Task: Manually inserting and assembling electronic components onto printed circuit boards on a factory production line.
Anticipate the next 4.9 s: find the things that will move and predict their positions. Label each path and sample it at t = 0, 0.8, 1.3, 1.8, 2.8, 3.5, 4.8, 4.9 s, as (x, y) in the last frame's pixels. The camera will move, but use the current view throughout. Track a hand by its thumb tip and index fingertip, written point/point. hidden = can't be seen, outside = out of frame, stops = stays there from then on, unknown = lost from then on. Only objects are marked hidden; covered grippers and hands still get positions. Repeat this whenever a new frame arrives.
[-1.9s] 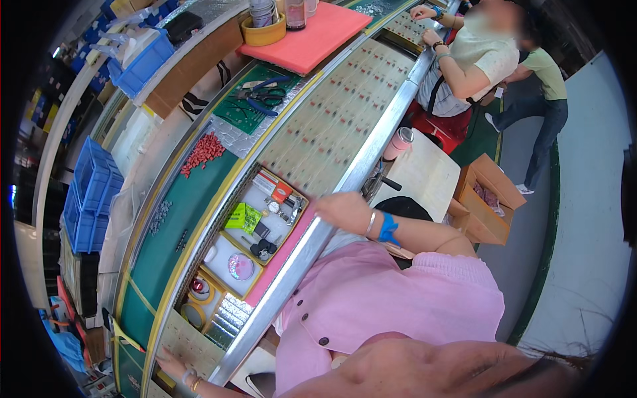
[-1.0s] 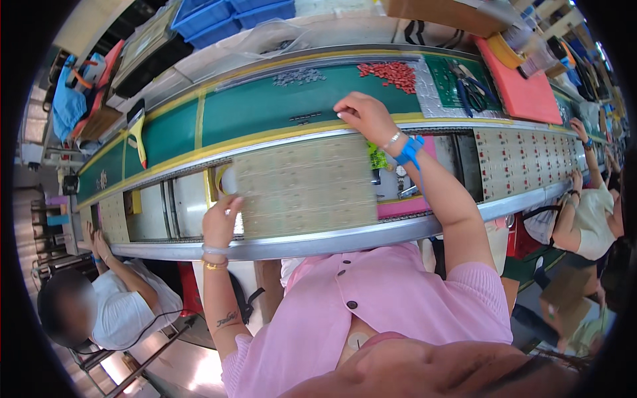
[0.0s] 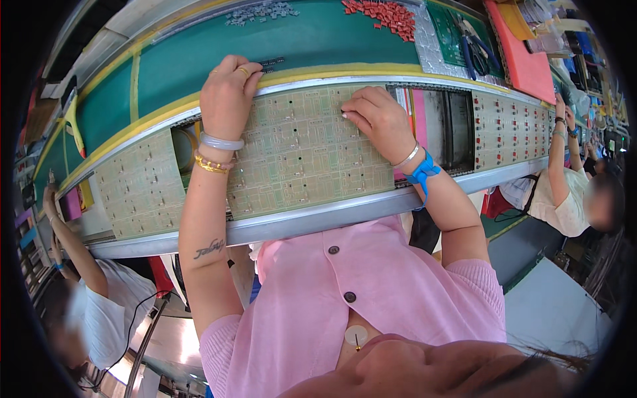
small black IC chip: (261, 68) (259, 70) (220, 135) (220, 134) (221, 132) hidden (220, 134) (220, 134)
small black IC chip: hidden hidden (272, 66) (292, 98) (317, 106) (282, 122) (277, 120) (277, 120)
small black IC chip: hidden hidden hidden hidden hidden (253, 64) (225, 158) (225, 159)
left hand: (259, 74)/(259, 69) (258, 76)/(255, 69) (218, 141)/(215, 134) (216, 140)/(214, 132) (214, 151)/(219, 134) (251, 64)/(248, 60) (220, 166)/(220, 159) (222, 167)/(221, 160)
right hand: (350, 116)/(350, 108) (347, 119)/(345, 114) (278, 74)/(279, 69) (305, 99)/(307, 93) (329, 109)/(330, 102) (293, 125)/(294, 120) (289, 62)/(291, 57) (291, 64)/(293, 59)

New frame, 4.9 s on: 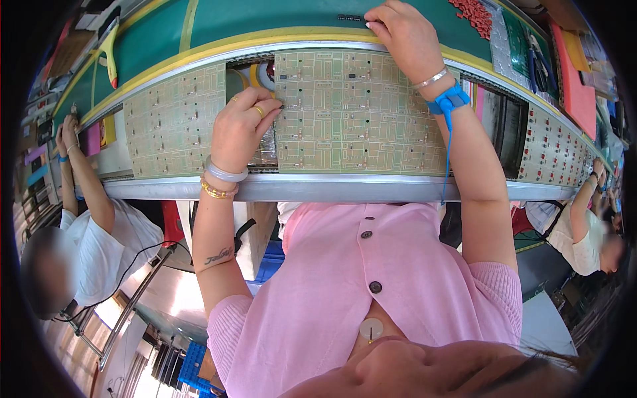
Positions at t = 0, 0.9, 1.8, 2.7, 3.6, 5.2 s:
small black IC chip: (364, 19) (379, 41) (426, 115) (413, 113) stops
small black IC chip: hidden hidden (340, 16) (341, 16) (328, 94) (350, 103)
right hand: (375, 25)/(376, 21) (385, 43)/(386, 37) (427, 120)/(431, 115) (418, 122)/(416, 112) (419, 116)/(419, 110) (375, 23)/(375, 18)

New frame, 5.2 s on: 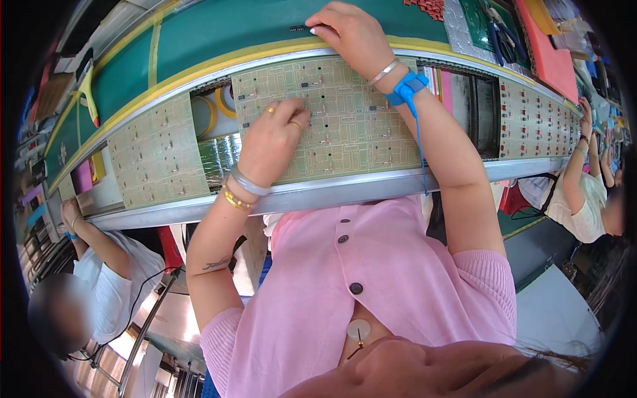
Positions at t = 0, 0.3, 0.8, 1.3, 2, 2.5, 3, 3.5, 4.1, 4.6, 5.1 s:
small black IC chip: (308, 28) (309, 32) (375, 138) stops
small black IC chip: (295, 29) (293, 30) (291, 27) (330, 86) (374, 159) (375, 164) (375, 163) (374, 162) (379, 166) stops
left hand: (306, 124)/(308, 115) (288, 34)/(287, 29) (290, 26)/(286, 23) (325, 92)/(325, 85) (367, 168)/(369, 165) (364, 171)/(368, 165) (364, 171)/(368, 164) (361, 173)/(364, 168) (314, 79)/(322, 64) outside (212, 5)/outside
right hand: (318, 29)/(319, 24) (318, 36)/(319, 29) (382, 141)/(381, 134) (379, 142)/(378, 134) (402, 112)/(399, 101) (403, 114)/(399, 102) unknown

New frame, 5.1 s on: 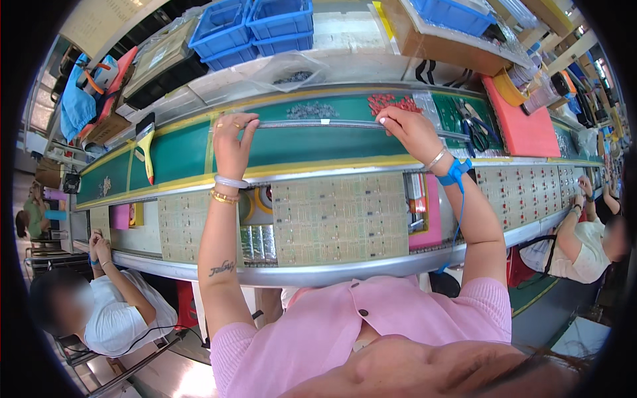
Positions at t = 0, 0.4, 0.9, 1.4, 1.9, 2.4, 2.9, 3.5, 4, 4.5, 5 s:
long clear plastic chip tube: (343, 123) (348, 178) (369, 222) (364, 246) (356, 267) (369, 261) (371, 262) (373, 259) (352, 213) (367, 159) (362, 128)
blue-handled cutting pliers: (473, 127) (473, 127) (473, 127) (473, 127) (470, 118) (366, 220) (364, 225) (457, 117) (463, 126) stops
left hand: (259, 122)/(257, 116) (295, 187)/(296, 170) (273, 211)/(273, 189) (242, 220)/(255, 209) (322, 245)/(329, 243) (353, 245)/(358, 241) (358, 246)/(363, 245) (277, 222)/(286, 218) (224, 207)/(233, 199) (245, 162)/(249, 152) (221, 153)/(233, 150)
right hand: (383, 121)/(383, 121) (404, 186)/(405, 176) (415, 229)/(420, 217) (446, 225)/(454, 192) (465, 128)/(482, 114) (392, 227)/(386, 199) (386, 230)/(377, 208) (454, 128)/(462, 111) (441, 170)/(446, 137) (317, 164)/(310, 152) (281, 149)/(276, 143)

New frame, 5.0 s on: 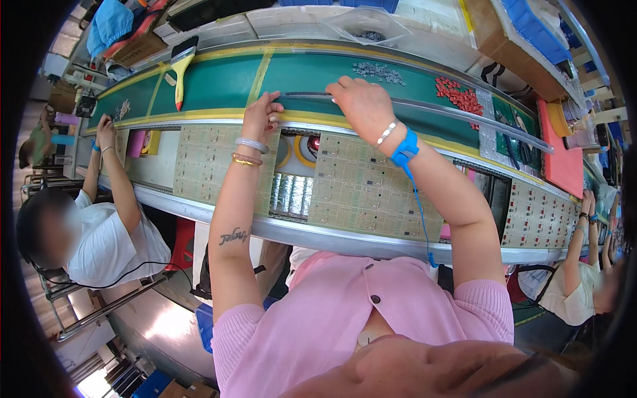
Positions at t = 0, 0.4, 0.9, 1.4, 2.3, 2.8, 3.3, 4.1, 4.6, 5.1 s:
long clear plastic chip tube: (428, 105) (427, 88) (432, 91) (489, 115) (542, 156) (533, 173) (464, 153) (428, 109) (426, 104) (421, 112)
left hand: (266, 92)/(279, 93) (254, 93)/(267, 94) (255, 93)/(266, 93) (254, 92)/(265, 91) (248, 92)/(258, 91) (247, 91)/(258, 89) (250, 97)/(261, 96) (254, 96)/(267, 98) (255, 98)/(266, 98) (279, 107)/(277, 98)
right hand: (339, 102)/(335, 95) (311, 94)/(305, 91) (335, 94)/(326, 93) (402, 104)/(393, 100) (504, 142)/(499, 135) (507, 154)/(504, 145) (418, 133)/(411, 122) (336, 109)/(324, 102) (326, 106)/(314, 102) (339, 108)/(328, 103)

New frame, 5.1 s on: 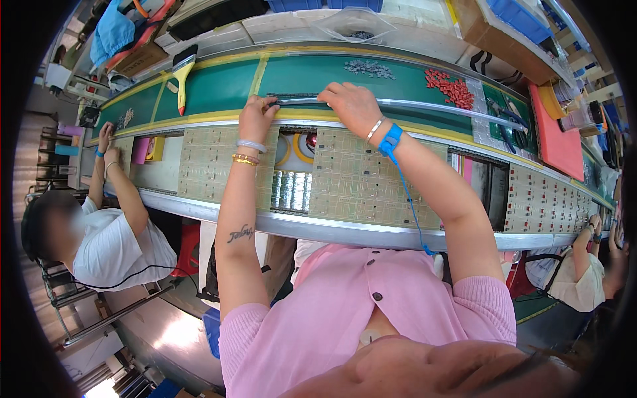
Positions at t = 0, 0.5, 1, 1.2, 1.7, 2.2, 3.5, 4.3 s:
long clear plastic chip tube: (413, 103) (416, 98) (422, 83) (438, 82) (475, 150) (416, 230) (418, 199) (416, 194)
left hand: (277, 107)/(275, 99) (268, 105)/(268, 99) (270, 109)/(270, 101) (270, 112)/(271, 104) (326, 142)/(327, 138) (351, 157)/(363, 156) (333, 167)/(344, 159) (332, 167)/(341, 159)
right hand: (334, 104)/(323, 100) (326, 103)/(314, 99) (328, 98)/(318, 96) (342, 97)/(335, 96) (413, 136)/(403, 124) (491, 139)/(491, 134) (490, 98)/(490, 90) (483, 87)/(486, 89)

